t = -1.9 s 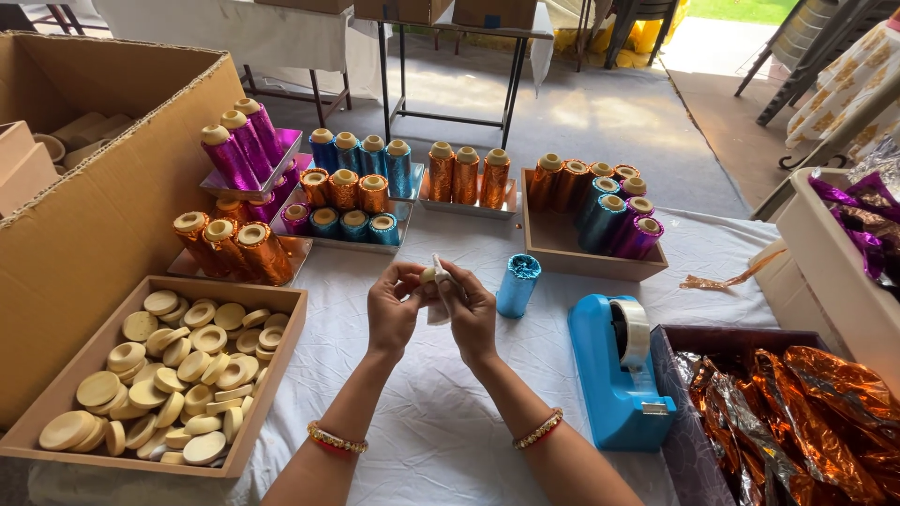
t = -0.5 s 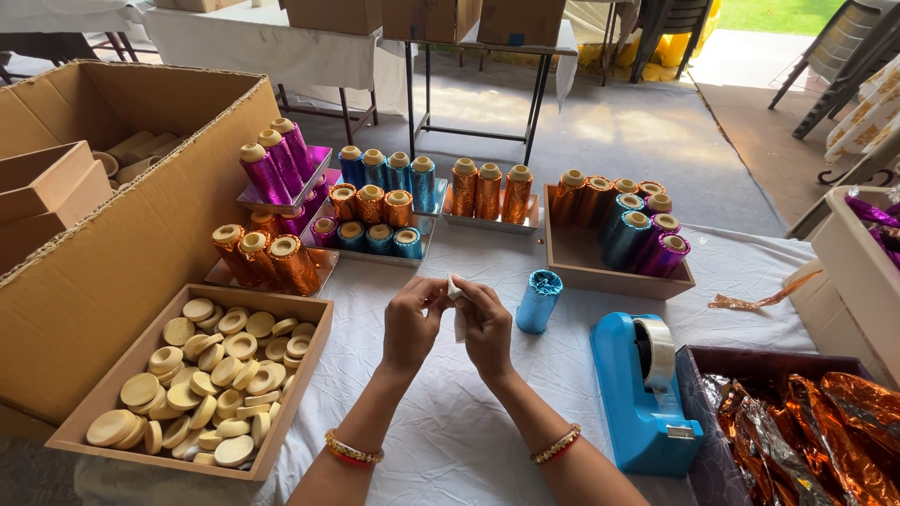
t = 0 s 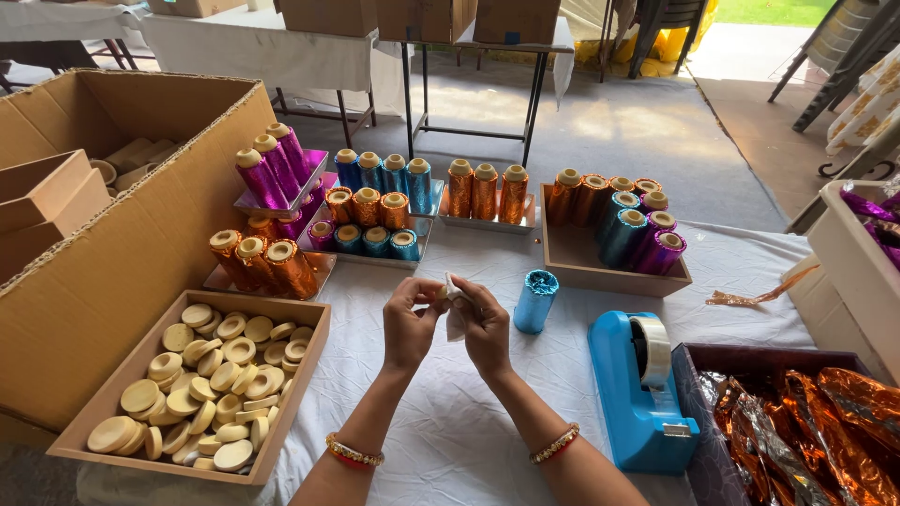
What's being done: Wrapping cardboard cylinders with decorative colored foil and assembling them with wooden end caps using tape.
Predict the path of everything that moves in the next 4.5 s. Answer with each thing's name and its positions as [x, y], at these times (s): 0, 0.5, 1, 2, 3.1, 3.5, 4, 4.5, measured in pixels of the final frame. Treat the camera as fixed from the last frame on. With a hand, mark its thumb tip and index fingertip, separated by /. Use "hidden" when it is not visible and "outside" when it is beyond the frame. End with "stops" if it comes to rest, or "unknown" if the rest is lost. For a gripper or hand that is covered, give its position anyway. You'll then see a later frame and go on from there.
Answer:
white cloth: [456, 312] [457, 311] [443, 311] [440, 304] [432, 278] [412, 292] hidden hidden
round wooden end cap: [443, 294] [444, 291] [426, 294] [427, 286] [420, 282] [405, 303] [407, 302] [422, 287]
left hand: [449, 297]/[444, 288] [444, 298]/[439, 289] [431, 294]/[424, 287] [431, 292]/[426, 287] [421, 284]/[416, 291] [390, 281]/[410, 270] [399, 294]/[405, 256] [410, 287]/[429, 273]
right hand: [456, 300]/[451, 278] [461, 293]/[457, 274] [439, 291]/[434, 273] [440, 292]/[436, 273] [435, 291]/[432, 277] [417, 308]/[410, 296] [413, 315]/[407, 311] [423, 301]/[419, 290]

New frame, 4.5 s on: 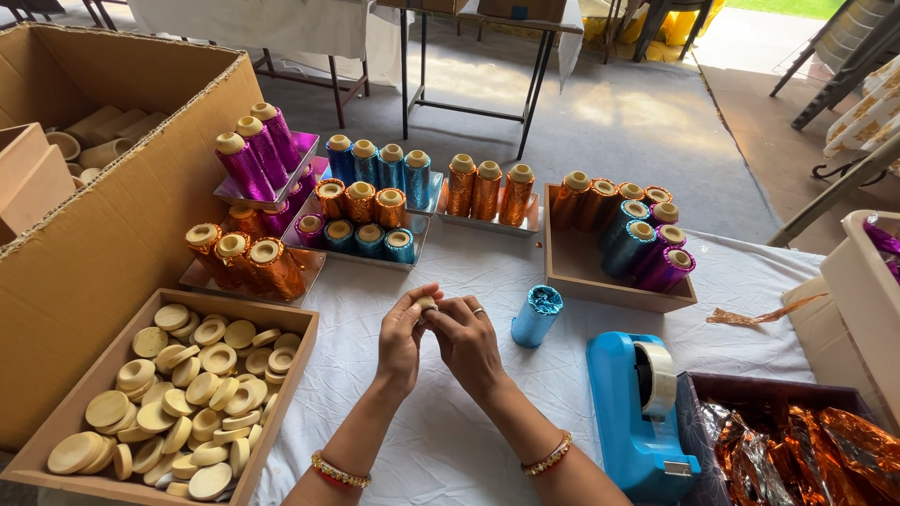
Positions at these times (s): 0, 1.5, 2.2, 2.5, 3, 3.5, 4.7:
white cloth: hidden [452, 319] [438, 315] [446, 318] [439, 308] [450, 336] [430, 326]
left hand: [414, 304]/[434, 287] [421, 323]/[417, 309] [428, 309]/[428, 302] [427, 305]/[430, 298] [429, 307]/[431, 290] [442, 325]/[433, 293] [429, 313]/[415, 321]
right hand: [428, 322]/[425, 311] [446, 311]/[443, 290] [444, 321]/[433, 289] [441, 321]/[438, 289] [446, 316]/[441, 300] [441, 319]/[430, 312] [451, 311]/[454, 296]

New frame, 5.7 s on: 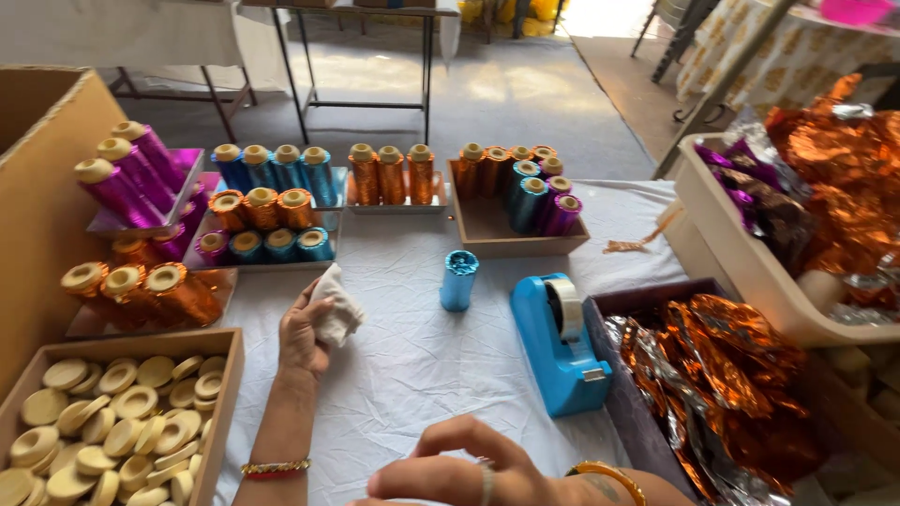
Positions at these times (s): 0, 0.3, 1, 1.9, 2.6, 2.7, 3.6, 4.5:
white cloth: [335, 308] [337, 309] [338, 311] [340, 316] [344, 317] [344, 318] [336, 299] [317, 276]
bare cardboard tube: [821, 290] [821, 290] [821, 290] [821, 290] [838, 290] [840, 292] [840, 292] hidden
left hand: [331, 302]/[324, 278] [328, 304]/[329, 282] [325, 294]/[324, 288] [327, 298]/[329, 290] [339, 314]/[337, 286] [340, 314]/[338, 287] [315, 295]/[324, 276] [309, 289]/[306, 265]
right hand: outside/[380, 503] outside [858, 306]/[839, 291] [883, 257]/[875, 248] [840, 290]/[866, 257] [849, 288]/[881, 255] [851, 270]/[860, 254] [219, 428]/[172, 417]

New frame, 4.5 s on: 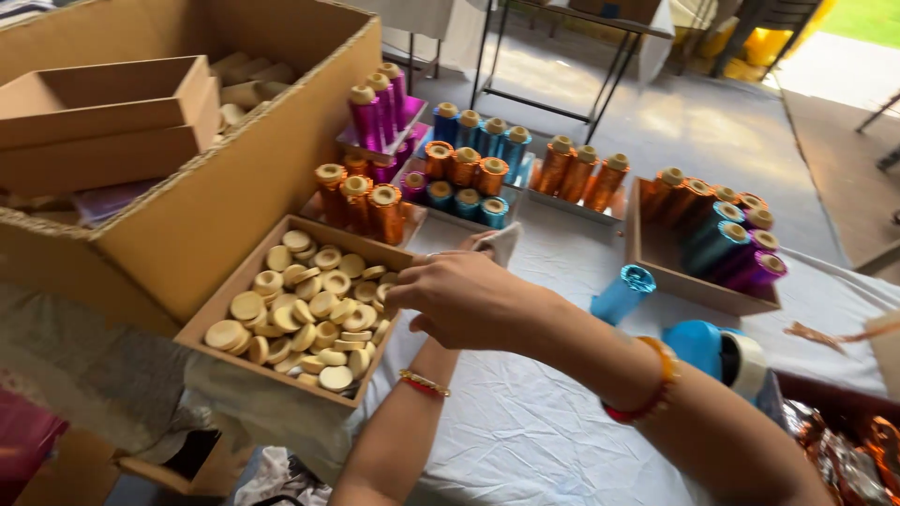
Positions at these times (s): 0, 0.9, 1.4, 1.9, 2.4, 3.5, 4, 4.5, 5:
white cloth: [503, 245] [481, 247] [481, 245] [503, 272] [504, 289] [495, 289] [498, 270] [506, 265] [494, 264]
round wooden end cap: hidden [502, 288] [504, 269] [508, 265] [516, 260] [508, 256] [516, 261] stops
left hand: [492, 254]/[498, 232] [506, 253]/[491, 236] [472, 245]/[483, 224] [486, 248]/[511, 249] [500, 252]/[512, 257] [503, 249]/[507, 260] [515, 261]/[511, 259] [521, 263]/[518, 258] [477, 239]/[497, 236]
right hand: [421, 335]/[395, 310] [480, 215]/[473, 212] [499, 281]/[503, 262] [502, 276]/[513, 249] [511, 270]/[522, 248] [505, 270]/[511, 242] [530, 256]/[514, 250] [526, 259]/[517, 247] [510, 267]/[521, 251]

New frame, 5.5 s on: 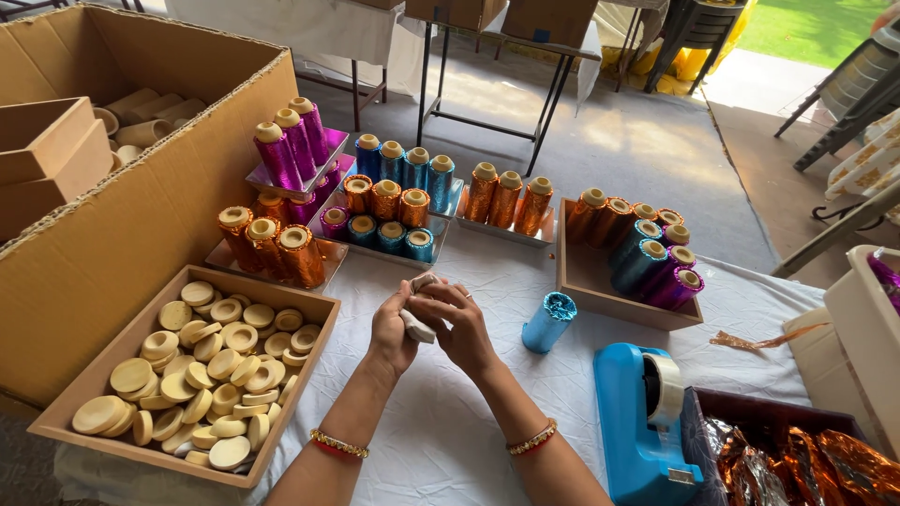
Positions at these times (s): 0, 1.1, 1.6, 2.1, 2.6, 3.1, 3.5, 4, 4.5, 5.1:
white cloth: [419, 315] [445, 325] [444, 325] [445, 323] stops
round wooden end cap: hidden [564, 305] [560, 308] [561, 306] [562, 306] [687, 240] [671, 259] [654, 268] stops
blue foil-wrapped cylinder: [548, 323] [548, 323] [548, 323] [548, 323] [551, 328] [658, 268] [650, 281] stops
left hand: [397, 280]/[429, 274] [443, 299]/[455, 311] stops
right hand: [425, 310]/[415, 294] [553, 312]/[566, 295] [552, 309]/[562, 297] [553, 309]/[562, 297] [534, 327]/[566, 279] [660, 257]/[689, 225] [652, 274]/[676, 253] [636, 285]/[670, 247] [649, 273]/[684, 224] [634, 289]/[668, 231]

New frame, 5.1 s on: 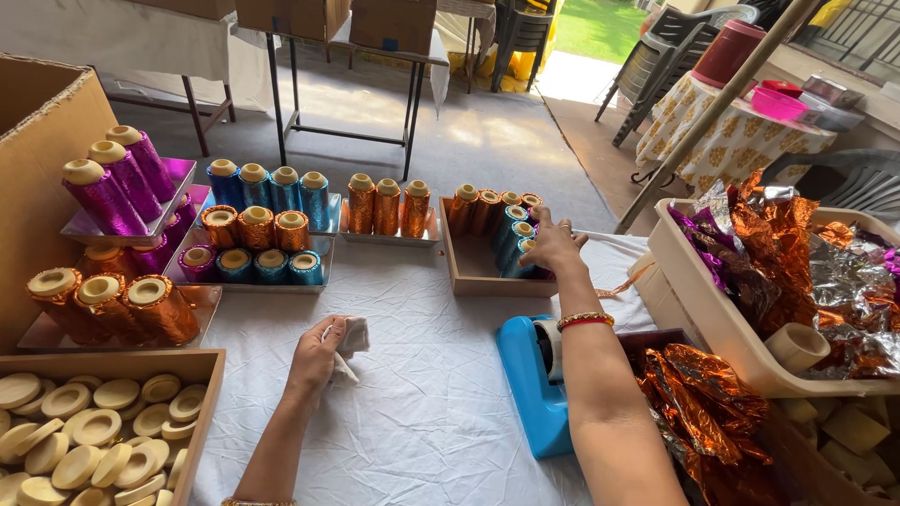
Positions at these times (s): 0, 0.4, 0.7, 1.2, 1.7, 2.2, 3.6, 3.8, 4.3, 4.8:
white cloth: [352, 340] [352, 340] [351, 342] [345, 347] [330, 349] [343, 345] [351, 318] [383, 308] hidden hidden
bare cardboard tube: [795, 349] [795, 349] [795, 349] [795, 349] [795, 349] [795, 349] [395, 334] [388, 315] [377, 326] [374, 326]
left hand: [342, 317]/[360, 326] [342, 316]/[359, 325] [341, 319]/[357, 325] [325, 314]/[351, 312] [305, 322]/[326, 307] [333, 321]/[344, 311] [338, 320]/[343, 286] [373, 350]/[386, 297] [378, 356]/[367, 289] [385, 353]/[360, 283]
right hand: [518, 269]/[534, 213] [518, 268]/[536, 213] [527, 255]/[542, 191] [799, 266]/[825, 162] outside [899, 390]/outside [412, 310]/[416, 306] [389, 297]/[387, 306] [374, 313]/[370, 311] [376, 323]/[371, 315]

